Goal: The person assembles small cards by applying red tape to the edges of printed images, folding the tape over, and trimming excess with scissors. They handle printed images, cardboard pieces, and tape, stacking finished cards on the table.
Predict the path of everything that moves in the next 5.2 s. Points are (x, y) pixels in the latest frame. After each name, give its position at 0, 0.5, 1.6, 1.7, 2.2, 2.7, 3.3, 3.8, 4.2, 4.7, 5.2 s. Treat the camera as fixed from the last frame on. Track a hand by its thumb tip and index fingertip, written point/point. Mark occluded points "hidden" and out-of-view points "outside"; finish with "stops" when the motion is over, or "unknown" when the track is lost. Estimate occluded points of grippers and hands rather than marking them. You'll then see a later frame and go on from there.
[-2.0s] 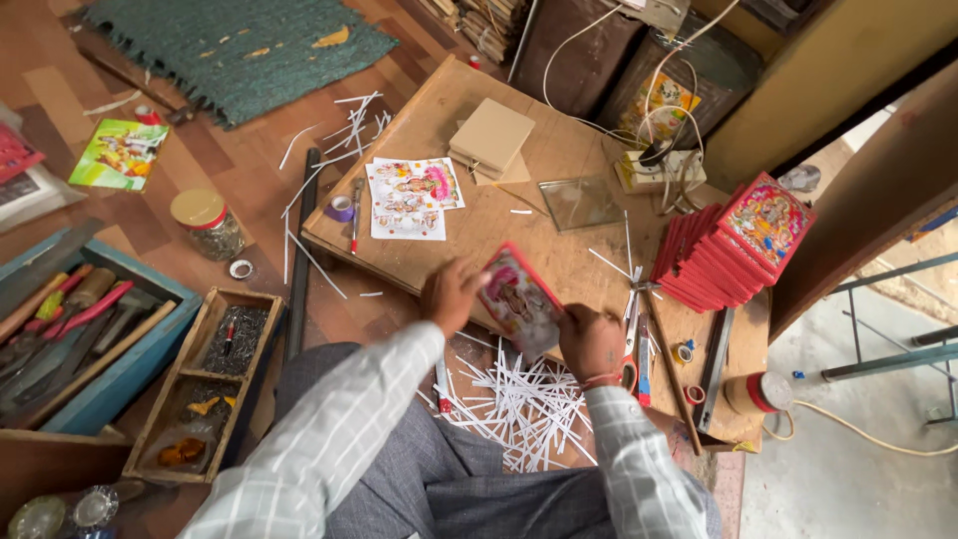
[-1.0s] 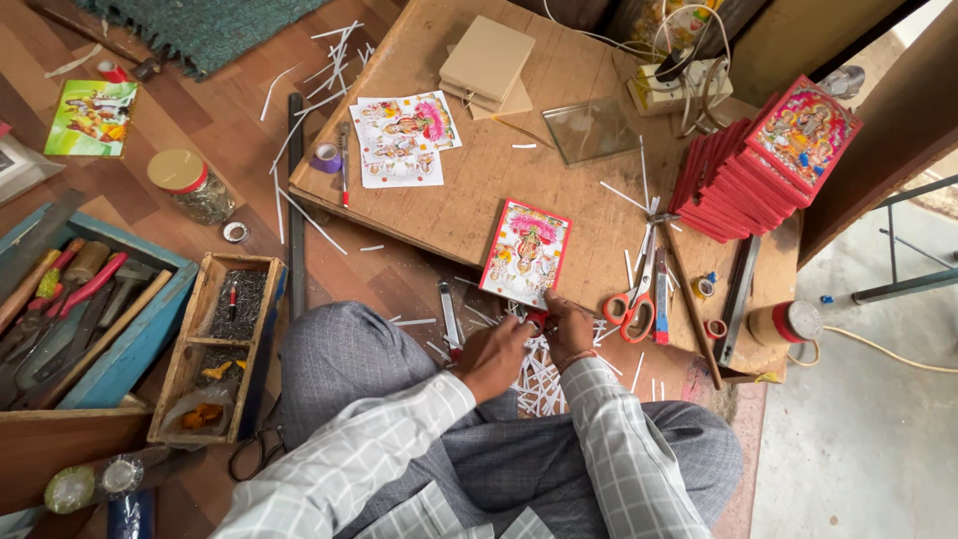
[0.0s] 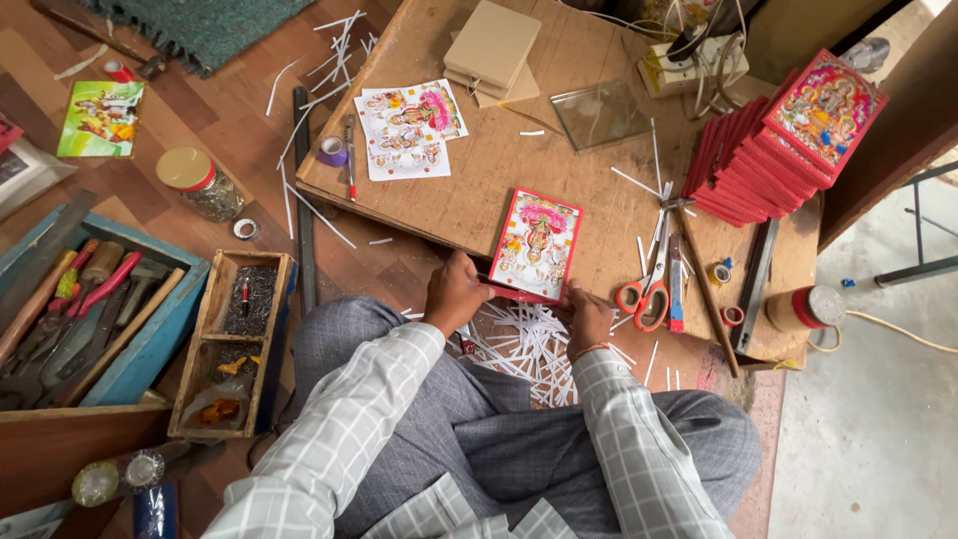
red tape roll: (479, 281) (482, 283) hidden hidden hidden hidden (493, 299) hidden hidden hidden hidden
orange-handled scissors: (648, 284) (648, 284) (648, 284) (648, 284) (648, 284) (648, 284) (648, 284) (644, 274) (638, 283) (501, 373) (510, 350)
left hand: (490, 289)/(470, 279) (497, 287)/(487, 279) (495, 281)/(489, 281) (496, 282)/(489, 280) (495, 282)/(489, 281) (497, 285)/(493, 286) (498, 287)/(501, 292) (517, 284)/(518, 285) (518, 282)/(518, 283) (511, 279)/(510, 288) (509, 281)/(502, 296)
right hand: (570, 289)/(566, 289) (557, 306)/(563, 296) (560, 301)/(563, 297) (560, 301)/(563, 296) (561, 301)/(564, 294) (571, 295)/(575, 291) (515, 295)/(520, 303) (630, 294)/(657, 296) (648, 284)/(640, 295) (525, 385)/(502, 395) (518, 359)/(512, 373)

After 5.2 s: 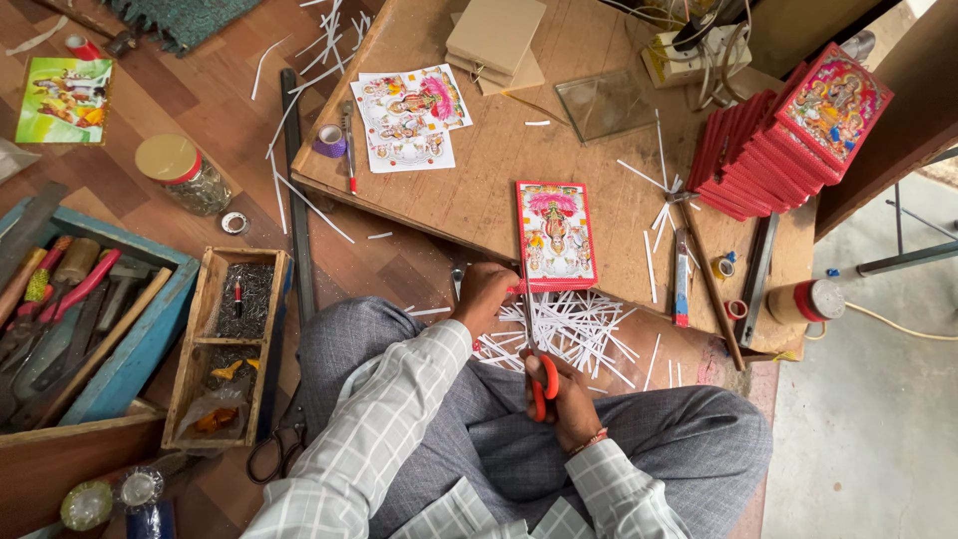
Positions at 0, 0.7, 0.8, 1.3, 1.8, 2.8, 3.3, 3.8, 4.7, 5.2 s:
red-bordered deity picture card: (555, 234) (555, 234) (555, 234) (555, 234) (556, 230) (594, 209) (581, 214) (590, 220) (579, 212) (584, 212)
red tape roll: hidden (508, 269) hidden hidden hidden (445, 205) stops
orange-handled scissors: (534, 355) (541, 359) (577, 348) (650, 263) (671, 293) stops
left hand: (516, 277)/(509, 292) (500, 258)/(501, 265) (492, 242)/(492, 246) (462, 202)/(437, 163) (470, 203)/(460, 181) (539, 205)/(513, 164) (588, 194)/(581, 185) (606, 192)/(589, 194) (570, 173)/(565, 178) (570, 171)/(568, 176)
right hand: (532, 358)/(523, 371) (528, 372)/(532, 353) (560, 351)/(573, 330) (626, 287)/(627, 278) (521, 266)/(533, 256) (635, 215)/(645, 210) (637, 202)/(628, 202) (631, 202)/(627, 199) (640, 197)/(632, 195) (656, 285)/(676, 277)

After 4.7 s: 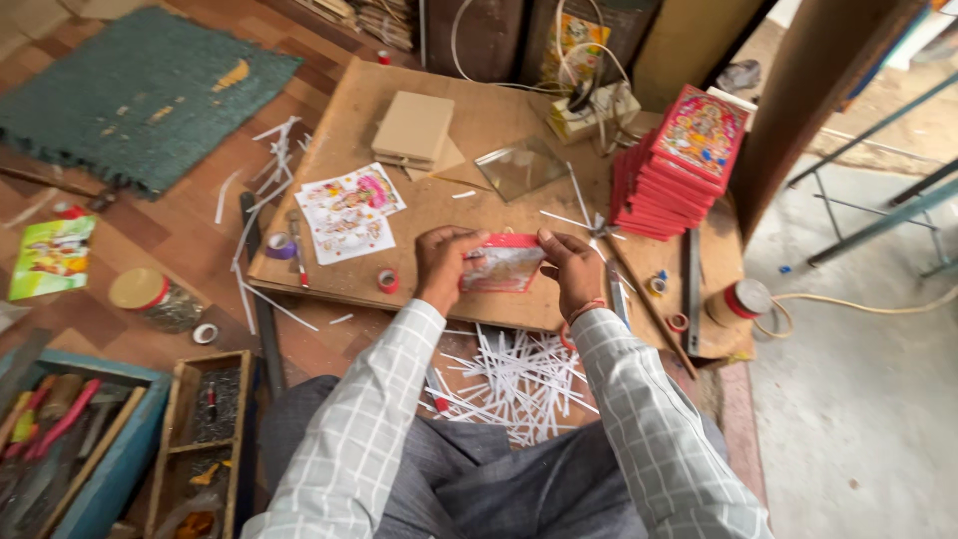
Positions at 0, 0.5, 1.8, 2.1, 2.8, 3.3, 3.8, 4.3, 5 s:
utility knife with red end: (618, 296) (612, 296) (531, 306) (530, 306) (526, 291) (515, 303) (513, 301) (609, 253) (610, 316)
left hand: (482, 232)/(480, 237) (480, 230)/(481, 235) (487, 250)/(486, 256) (486, 251)/(486, 257) (488, 254)/(487, 259) (488, 252)/(488, 258) (489, 255)/(488, 260) (487, 258)/(486, 264) (486, 237)/(486, 243)
right hand: (551, 240)/(547, 239) (602, 314)/(620, 303) (542, 335)/(543, 298) (539, 337)/(541, 299) (537, 321)/(538, 286) (525, 341)/(527, 307) (521, 340)/(522, 306) (598, 291)/(609, 274) (517, 260)/(514, 247)

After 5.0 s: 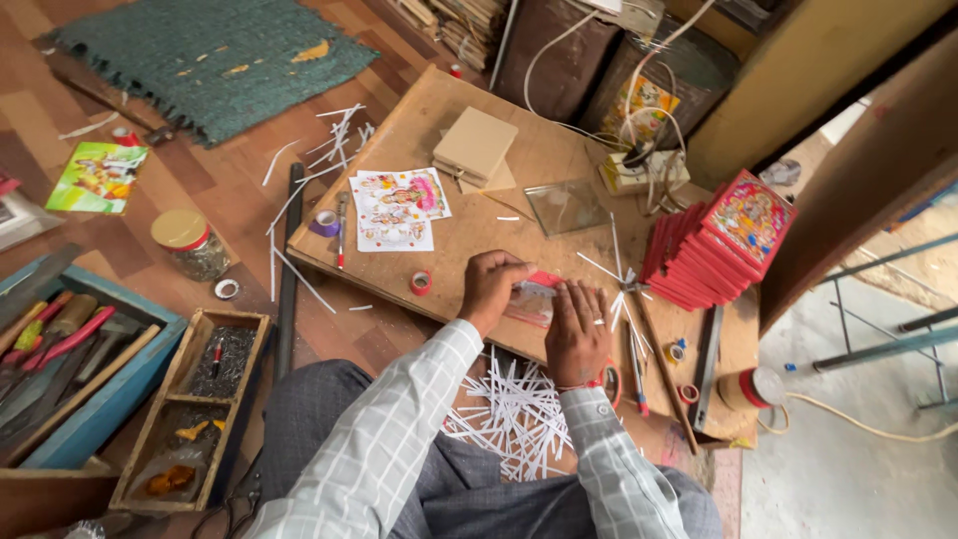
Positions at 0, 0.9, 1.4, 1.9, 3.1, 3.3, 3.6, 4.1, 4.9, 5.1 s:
red-bordered deity picture card: (533, 298) (544, 300) (540, 297) (536, 296) (554, 293) (553, 293) (552, 296) (553, 298) (544, 300) (542, 299)
left hand: (530, 265)/(527, 271) (537, 284)/(543, 273) (539, 284)/(524, 274) (538, 285)/(527, 277) (542, 284)/(537, 275) (542, 283)/(543, 273) (533, 284)/(554, 266) (529, 287)/(554, 268) (542, 289)/(540, 257) (542, 290)/(539, 258)
right hand: (560, 295)/(561, 281) (557, 290)/(566, 279) (558, 286)/(579, 272) (581, 273)/(581, 267) (514, 330)/(527, 330) (510, 345)/(526, 335) (497, 351)/(517, 328) (505, 363)/(531, 338) (554, 289)/(558, 281) (553, 288)/(557, 281)

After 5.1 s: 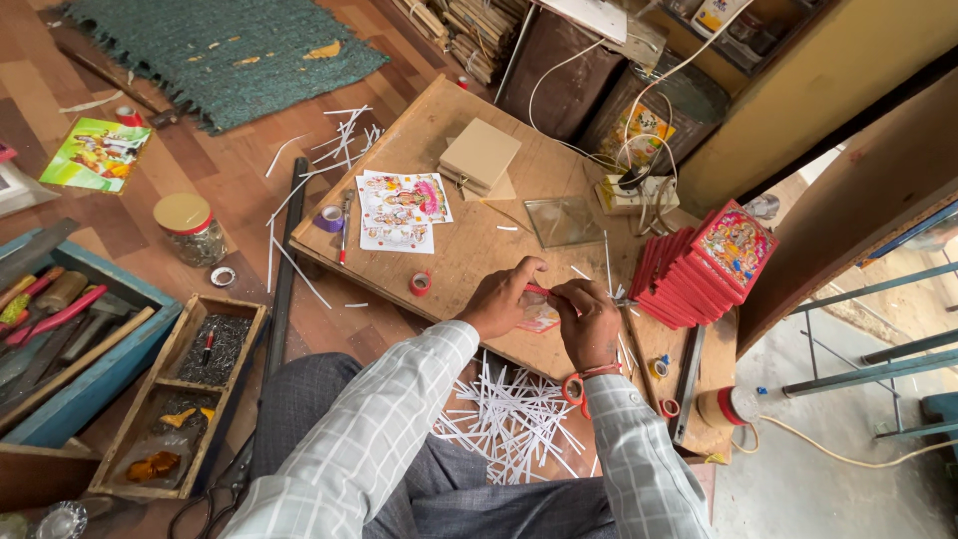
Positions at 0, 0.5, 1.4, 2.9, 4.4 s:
red-bordered deity picture card: (540, 307) (546, 312) (543, 309) (746, 239) (744, 247)
left hand: (540, 298)/(540, 267) (542, 308)/(553, 287) (539, 294)/(542, 283) (492, 348)/(488, 354) (461, 166)/(462, 176)
right hand: (553, 297)/(556, 290) (547, 310)/(556, 296) (586, 289)/(565, 287) (764, 266)/(755, 271) (569, 328)/(578, 318)

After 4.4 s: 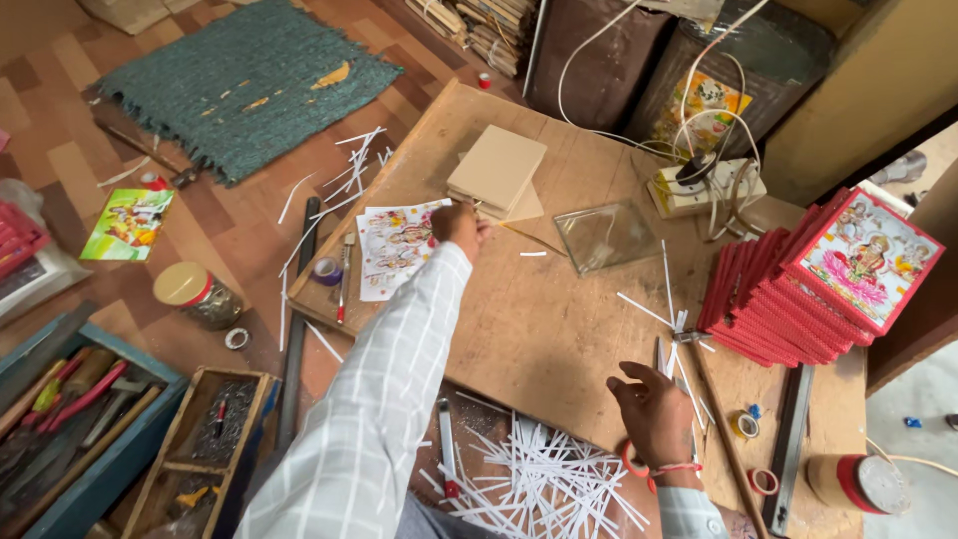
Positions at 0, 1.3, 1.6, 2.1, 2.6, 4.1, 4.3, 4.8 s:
tan cardboard rectangle: (497, 166) (539, 386) (533, 392) stops
clear glass pane: (605, 235) (605, 235) (605, 235) (607, 237) (600, 235) (617, 362) (614, 362) (616, 330)
left hand: (471, 188)/(474, 200) (546, 307)/(542, 309) (528, 308)/(524, 291) (604, 293)/(596, 239) (582, 282)/(582, 283) (388, 270)/(375, 252) (382, 265)/(366, 246) (409, 254)/(395, 201)
right hand: (612, 382)/(625, 365) (554, 391)/(554, 377) (571, 381)/(593, 362) (559, 393)/(573, 372) (560, 394)/(574, 371) (604, 373)/(606, 346) (606, 371)/(608, 345) (610, 367)/(610, 344)

